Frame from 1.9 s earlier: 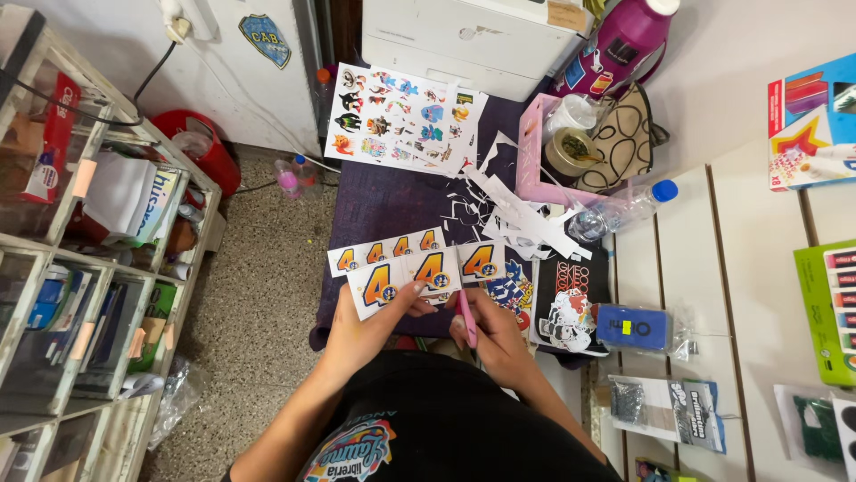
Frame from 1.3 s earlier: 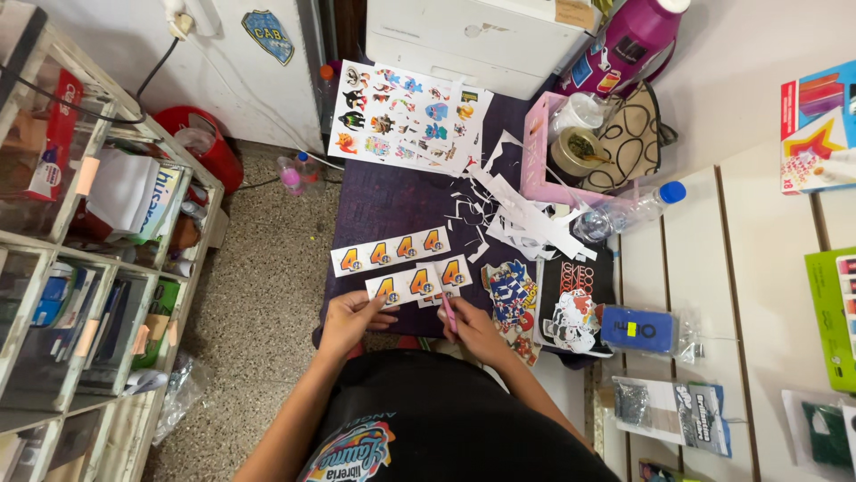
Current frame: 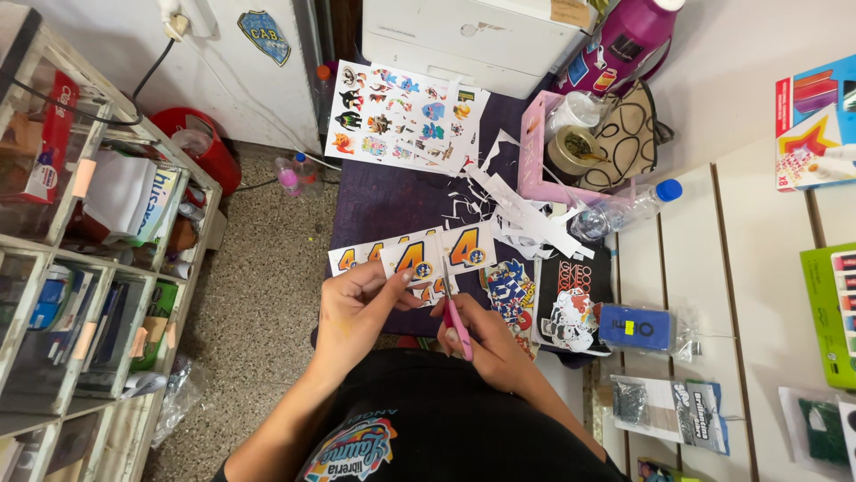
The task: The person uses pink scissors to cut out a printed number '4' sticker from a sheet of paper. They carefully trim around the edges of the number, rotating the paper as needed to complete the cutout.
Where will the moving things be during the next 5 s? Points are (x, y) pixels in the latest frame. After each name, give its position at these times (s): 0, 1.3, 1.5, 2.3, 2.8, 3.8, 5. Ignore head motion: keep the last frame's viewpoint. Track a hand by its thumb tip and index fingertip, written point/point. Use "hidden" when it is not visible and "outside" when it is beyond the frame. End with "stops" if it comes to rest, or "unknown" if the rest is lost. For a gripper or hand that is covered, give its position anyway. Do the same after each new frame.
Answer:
pink scissors: (453, 315) (438, 317) (445, 317) (464, 308) (460, 301) (472, 314) (481, 333)
short strip of number 4 stickers: (421, 258) (419, 292) (398, 295) hidden hidden hidden hidden
long strip of number 4 stickers: (366, 253) (366, 253) (366, 253) (395, 259) (390, 257) (362, 295) (411, 347)
left hand: (410, 274)/(415, 280) (415, 300)/(413, 302) (403, 301)/(400, 305) (395, 266)/(383, 245) (400, 250)/(397, 247) (427, 270)/(423, 277) (437, 292)/(439, 297)
right hand: (445, 330)/(432, 315) (430, 324)/(429, 331) (436, 321)/(432, 324) (455, 324)/(454, 316) (452, 313)/(449, 304) (464, 330)/(455, 322) (473, 350)/(463, 341)

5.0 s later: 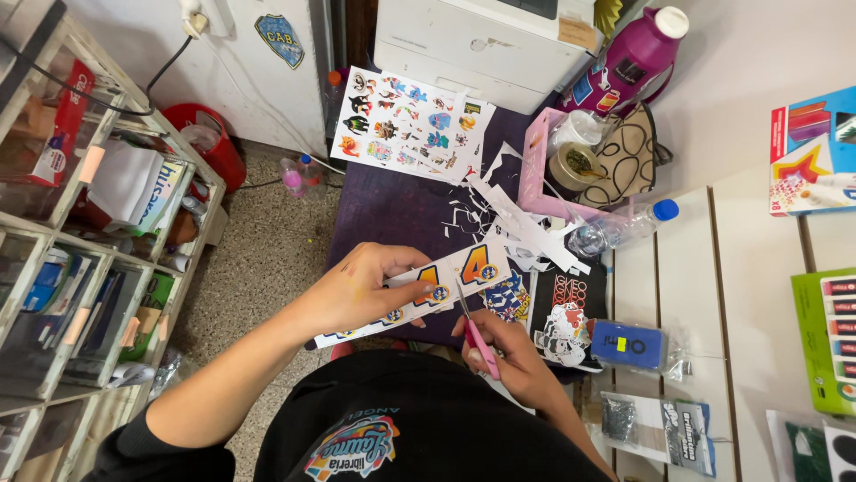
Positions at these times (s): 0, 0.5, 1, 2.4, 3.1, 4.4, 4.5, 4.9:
pink scissors: (475, 333) (471, 337) (470, 338) (459, 342) (460, 341) (432, 327) (431, 332) (464, 336)
long strip of number 4 stickers: (411, 293) (411, 296) (411, 310) (413, 303) (417, 306) (387, 285) (391, 268) (453, 275)
left hand: (435, 288)/(436, 294) (434, 289)/(438, 292) (436, 300)/(442, 308) (416, 296)/(421, 298) (423, 300)/(422, 308) (384, 301)/(384, 295) (384, 286)/(386, 277) (438, 293)/(442, 278)
right hand: (467, 349)/(457, 340) (460, 350)/(455, 341) (457, 350)/(452, 341) (453, 360)/(436, 343) (453, 357)/(438, 344) (426, 334)/(422, 334) (424, 345)/(419, 340) (454, 359)/(439, 336)

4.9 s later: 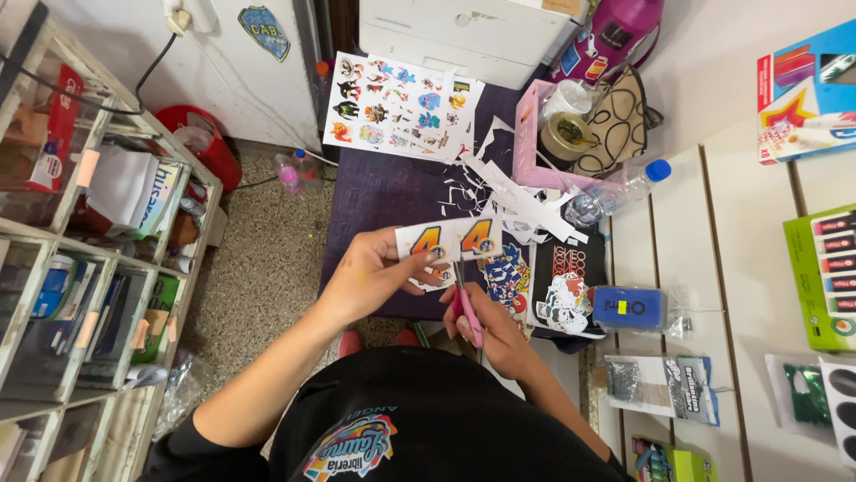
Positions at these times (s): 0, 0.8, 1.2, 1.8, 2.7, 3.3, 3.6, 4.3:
pink scissors: (465, 303) (467, 299) (470, 300) (457, 290) (472, 298) (499, 291) (500, 248) (462, 218)
long strip of number 4 stickers: (449, 241) (454, 244) (458, 259) (448, 264) hidden hidden hidden hidden
single number 4 sticker: hidden hidden hidden hidden hidden (417, 267) (414, 264) (390, 262)
left hand: (437, 260)/(440, 247) (443, 265)/(448, 254) (445, 277)/(449, 276) (435, 283)/(438, 283) (435, 292)/(423, 267) (456, 311)/(468, 301) (431, 277)/(442, 264) (385, 253)/(396, 240)
right hand: (456, 324)/(440, 305) (458, 313)/(446, 300) (460, 310)/(446, 297) (447, 303)/(440, 301) (462, 311)/(465, 304) (492, 295)/(487, 284) (493, 250)/(497, 240) (452, 232)/(463, 212)

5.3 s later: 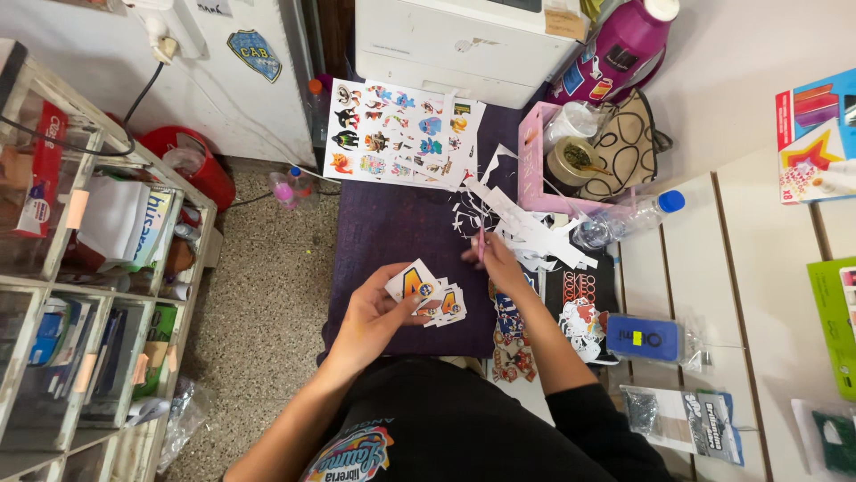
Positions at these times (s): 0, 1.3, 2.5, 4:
pink scissors: (481, 241) (544, 344) (548, 343) (529, 330)
single number 4 sticker: (415, 285) (514, 301) (515, 299) (500, 265)
left hand: (422, 299)/(420, 267) (531, 330)/(496, 355) (535, 331)/(499, 353) (520, 300)/(518, 312)
right hand: (472, 242)/(470, 241) (535, 372)/(507, 326) (541, 374)/(525, 360) (520, 356)/(500, 335)

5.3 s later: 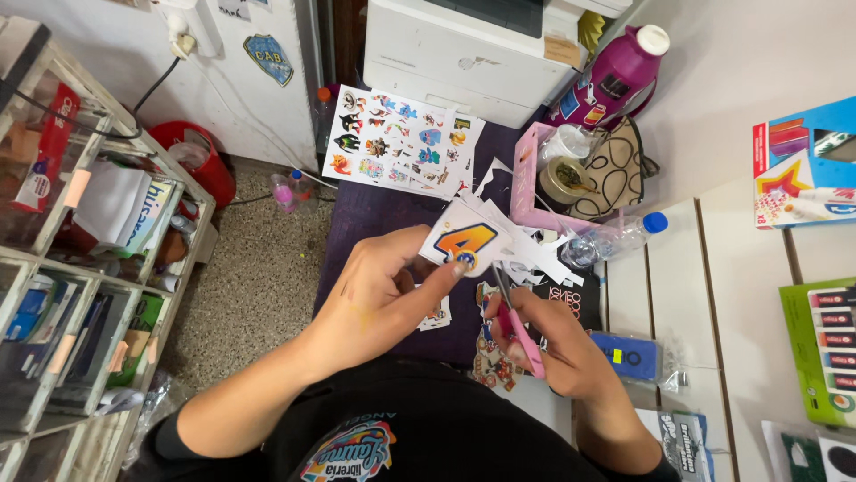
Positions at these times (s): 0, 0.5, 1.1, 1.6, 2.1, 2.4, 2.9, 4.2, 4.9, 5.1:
pink scissors: (514, 319) (508, 286) (428, 297) (426, 301) (454, 271) (522, 228) (506, 274) (475, 333) (481, 339) (482, 338)
single number 4 sticker: (464, 242) (410, 217) (383, 271) (385, 282) (384, 287) (402, 294) (456, 279) (466, 270) (478, 280) (481, 280)
left hand: (451, 266)/(448, 281) (409, 248)/(412, 253) (388, 294)/(391, 295) (391, 305)/(394, 305) (389, 310)/(392, 313) (407, 320)/(405, 326) (444, 313)/(436, 312) (459, 303)/(448, 330) (463, 304)/(451, 335) (466, 307)/(454, 337)
right hand: (508, 351)/(487, 323) (485, 312)/(483, 283) (427, 310)/(427, 283) (425, 313)/(429, 285) (447, 288)/(460, 259) (502, 240)/(531, 219) (467, 289)/(492, 266) (467, 360)/(450, 339) (478, 367)/(455, 341) (480, 367)/(442, 317)

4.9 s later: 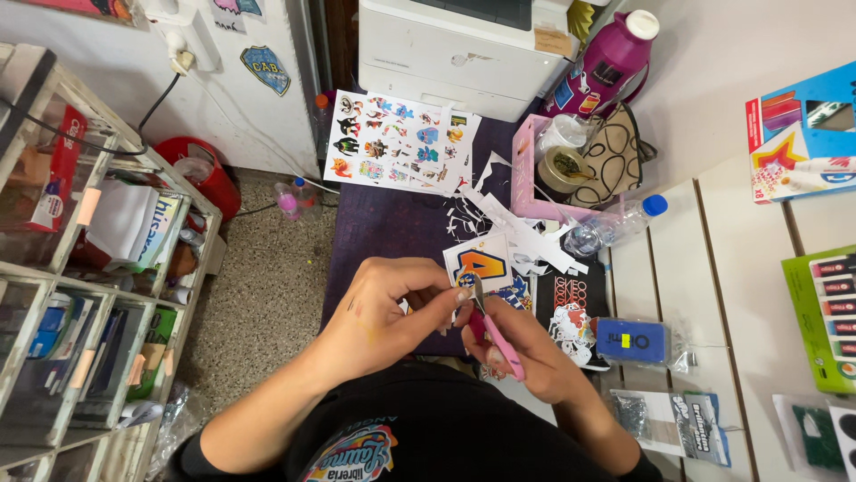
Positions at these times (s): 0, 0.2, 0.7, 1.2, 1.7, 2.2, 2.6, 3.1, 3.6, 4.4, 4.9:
pink scissors: (486, 325) (486, 325) (488, 323) (489, 318) (488, 327) (478, 304) (478, 310) stops
single number 4 sticker: (479, 266) (481, 267) (475, 262) (467, 260) (466, 269) (453, 248) (451, 266) stops
left hand: (465, 290)/(455, 321) (468, 293)/(459, 323) (469, 279)/(453, 310) (469, 279)/(465, 307) (465, 284)/(461, 308) (461, 262)/(460, 288) (453, 269)/(448, 295) (452, 267)/(447, 304) (461, 275)/(457, 320) (464, 273)/(469, 306) (460, 273)/(464, 308)
right hand: (484, 352)/(461, 330) (485, 352)/(447, 307) (486, 351)/(454, 317) (485, 345)/(463, 289) (483, 353)/(461, 339) (473, 319)/(450, 319) (479, 329)/(458, 331) (481, 325)/(455, 334) (487, 330)/(461, 338) (481, 327)/(461, 335) (475, 326)/(454, 327)

